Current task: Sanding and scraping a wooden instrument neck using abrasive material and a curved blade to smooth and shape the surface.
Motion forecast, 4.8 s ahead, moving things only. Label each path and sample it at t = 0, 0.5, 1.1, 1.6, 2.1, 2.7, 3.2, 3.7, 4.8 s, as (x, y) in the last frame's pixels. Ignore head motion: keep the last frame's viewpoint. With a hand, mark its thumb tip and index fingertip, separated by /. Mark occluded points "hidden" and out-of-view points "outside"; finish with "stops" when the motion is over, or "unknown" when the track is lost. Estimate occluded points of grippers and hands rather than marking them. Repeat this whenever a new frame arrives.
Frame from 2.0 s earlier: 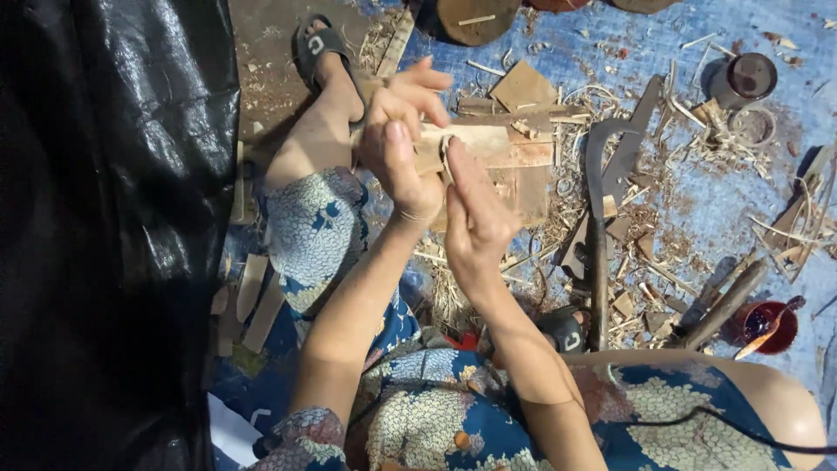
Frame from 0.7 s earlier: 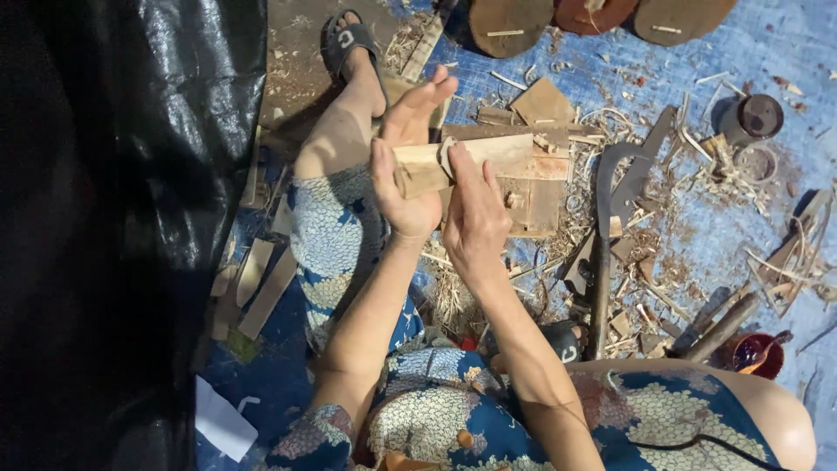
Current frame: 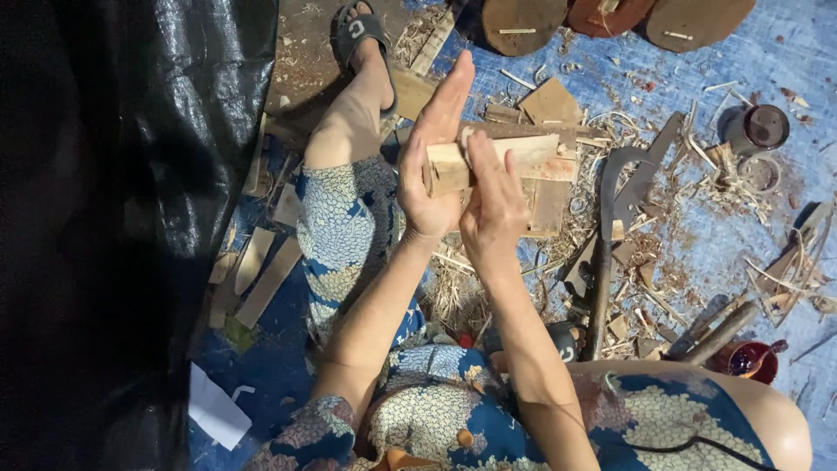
long wooden instrument neck: (494, 157) (489, 150) (494, 153) (486, 148) (486, 144) (484, 139) (465, 143) (472, 150) (473, 151)
small piece of sandpaper: (469, 144) (461, 142) (464, 148) (461, 154) (474, 153) (469, 153) (474, 156) (456, 163) (457, 170)
left hand: (419, 124)/(455, 67) (391, 115)/(428, 77) (385, 117)/(437, 74) (389, 138)/(436, 69) (386, 138)/(418, 75) (397, 144)/(430, 84) (346, 168)/(399, 150) (372, 160)/(420, 134) (365, 163)/(422, 117)
right hand: (481, 176)/(466, 141) (469, 180)/(455, 146) (469, 177)/(457, 149) (476, 179)/(462, 147) (478, 180)/(465, 153) (469, 178)/(463, 153) (495, 179)/(481, 156) (473, 189)/(454, 163) (476, 189)/(453, 167)

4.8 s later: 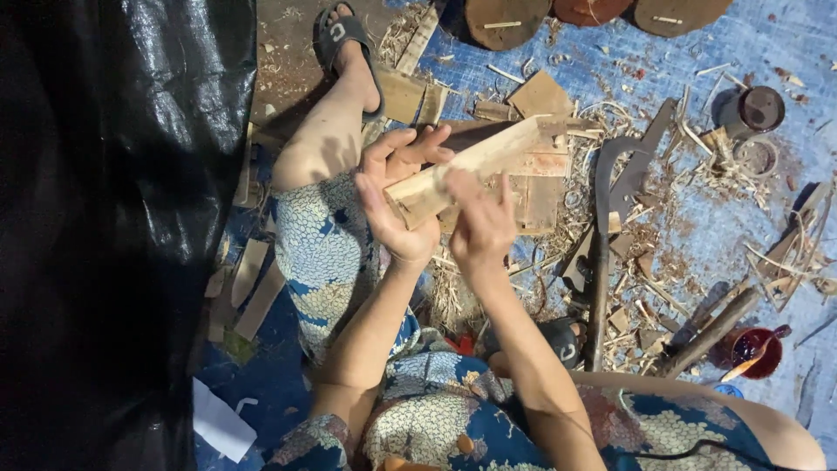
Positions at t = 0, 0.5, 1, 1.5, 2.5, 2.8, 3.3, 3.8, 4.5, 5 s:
long wooden instrument neck: (464, 167) (466, 165) (469, 164) (471, 164) (466, 152) (430, 156) (429, 153) (437, 166) (468, 164) (467, 169)
small piece of sandpaper: (450, 182) (431, 192) (464, 166) (436, 189) (461, 171) (469, 170) (483, 169) (498, 167) (470, 167) (494, 169)
left hand: (353, 183)/(411, 134) (348, 180)/(403, 120) (347, 169)/(401, 114) (334, 172)/(381, 106) (362, 167)/(401, 107) (453, 159)/(456, 134) (493, 181)/(504, 162) (353, 167)/(385, 153) (371, 161)/(400, 127) (357, 165)/(402, 138)
right hand: (470, 200)/(445, 180) (461, 203)/(433, 183) (477, 185)/(456, 166) (456, 197)/(436, 178) (465, 186)/(455, 171) (441, 205)/(440, 207) (449, 195)/(447, 200) (508, 173)/(510, 161) (478, 185)/(467, 164) (506, 183)/(495, 163)

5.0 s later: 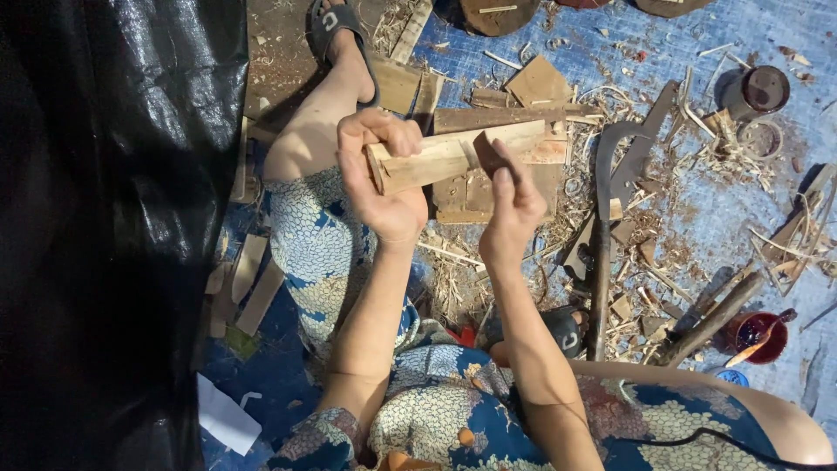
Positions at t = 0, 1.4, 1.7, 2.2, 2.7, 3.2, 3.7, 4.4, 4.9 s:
long wooden instrument neck: (458, 153) (463, 159) (460, 165) (459, 161) (437, 162) (428, 159) (419, 154) (424, 156) (437, 153)
small piece of sandpaper: (488, 153) (448, 169) (444, 176) (439, 172) (455, 159) (456, 156) (497, 155) (473, 148) (514, 141)
left hand: (344, 152)/(389, 123) (341, 149)/(395, 124) (339, 155)/(389, 124) (325, 159)/(382, 107) (290, 163)/(346, 125) (265, 164)/(323, 131) (247, 153)/(297, 117) (257, 146)/(313, 117) (275, 150)/(347, 136)
right hand: (500, 167)/(489, 146) (451, 193)/(438, 165) (444, 197)/(431, 170) (445, 194)/(428, 169) (459, 179)/(447, 153) (460, 177)/(458, 154) (481, 177)/(489, 150) (475, 174)/(468, 153) (510, 170)/(504, 139)

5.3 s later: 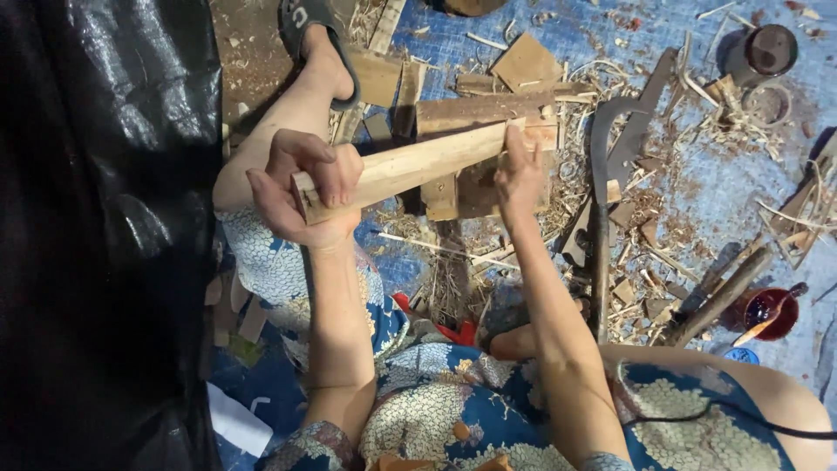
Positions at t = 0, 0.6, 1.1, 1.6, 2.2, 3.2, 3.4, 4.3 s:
long wooden instrument neck: (408, 166) (397, 153) (392, 147) (393, 149) (412, 124) (519, 131) (521, 119) (468, 119)
small piece of sandpaper: (515, 127) (442, 133) (479, 126) (493, 126) (537, 145) (639, 143) (632, 140) (593, 121)
left hand: (250, 174)/(325, 160) (232, 149)/(294, 135) (216, 141)/(277, 123) (227, 143)/(282, 123) (199, 125)/(261, 109) (255, 48)/(298, 16) (318, 53)/(345, 9) (408, 108)/(415, 38)
right hand: (506, 159)/(502, 127) (459, 169)/(443, 132) (479, 157)/(468, 123) (490, 154)/(479, 125) (545, 157)/(559, 125) (642, 179)/(642, 173) (654, 164)/(647, 158) (633, 164)/(610, 130)

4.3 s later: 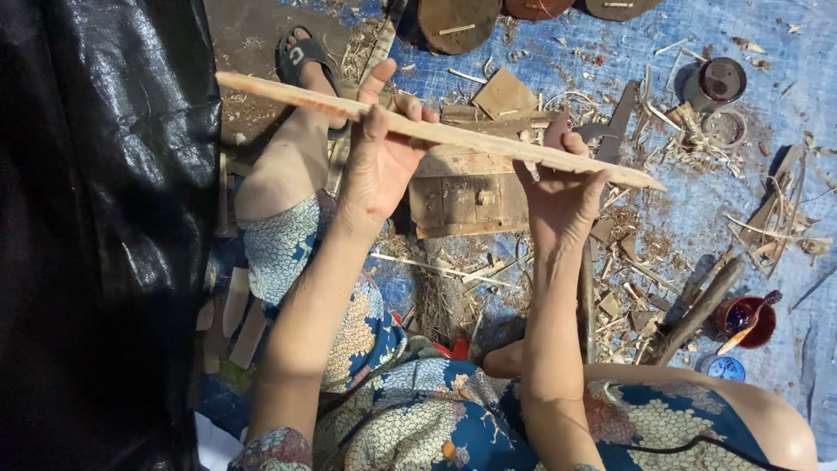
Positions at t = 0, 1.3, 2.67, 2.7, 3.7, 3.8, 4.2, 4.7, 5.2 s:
long wooden instrument neck: (442, 133) (461, 152) (389, 133) (388, 133) (378, 132) (376, 133) (371, 132) (344, 131) (395, 142)
small piece of sandpaper: (558, 132) (583, 138) (573, 177) (573, 177) (562, 182) (560, 182) (556, 181) (545, 172) (529, 166)
left hand: (383, 122)/(390, 63) (461, 163)/(460, 105) (441, 136)/(433, 101) (441, 136)/(433, 102) (422, 127)/(414, 110) (420, 127)/(413, 111) (412, 117)/(413, 110) (313, 108)/(343, 115) (393, 110)/(386, 106)
right hand: (597, 169)/(575, 140) (582, 168)/(604, 136) (622, 159)/(609, 135) (623, 159)/(609, 135) (610, 151)/(596, 148) (608, 150)/(590, 153) (597, 151)/(585, 152) (565, 177)/(554, 160) (536, 169)/(535, 159)

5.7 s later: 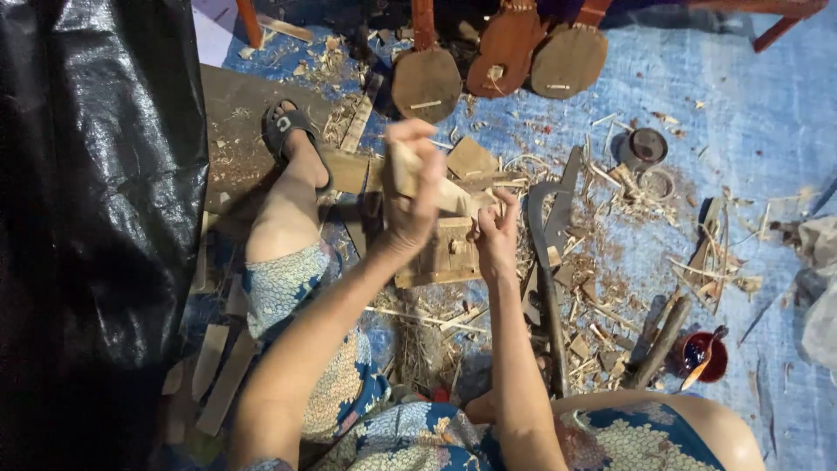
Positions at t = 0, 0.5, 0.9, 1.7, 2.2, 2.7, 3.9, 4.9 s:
long wooden instrument neck: (434, 187) (409, 203) (406, 210) (375, 199) (368, 198) (366, 197) (379, 193) (377, 199)
small piece of sandpaper: (488, 204) (456, 204) (448, 207) (451, 199) (421, 204) (427, 199) (485, 198) (411, 200)
left hand: (439, 150)/(434, 132) (412, 177)/(409, 154) (386, 188)/(387, 165) (283, 183)/(327, 187) (278, 183)/(321, 202) (275, 182)/(311, 181) (279, 176)/(295, 158) (286, 189)/(299, 162)
right hand: (482, 209)/(494, 190) (450, 219)/(453, 200) (450, 225)/(439, 203) (454, 223)/(443, 195) (431, 220)/(420, 197) (435, 230)/(420, 198) (477, 218)/(475, 192) (429, 232)/(414, 198)

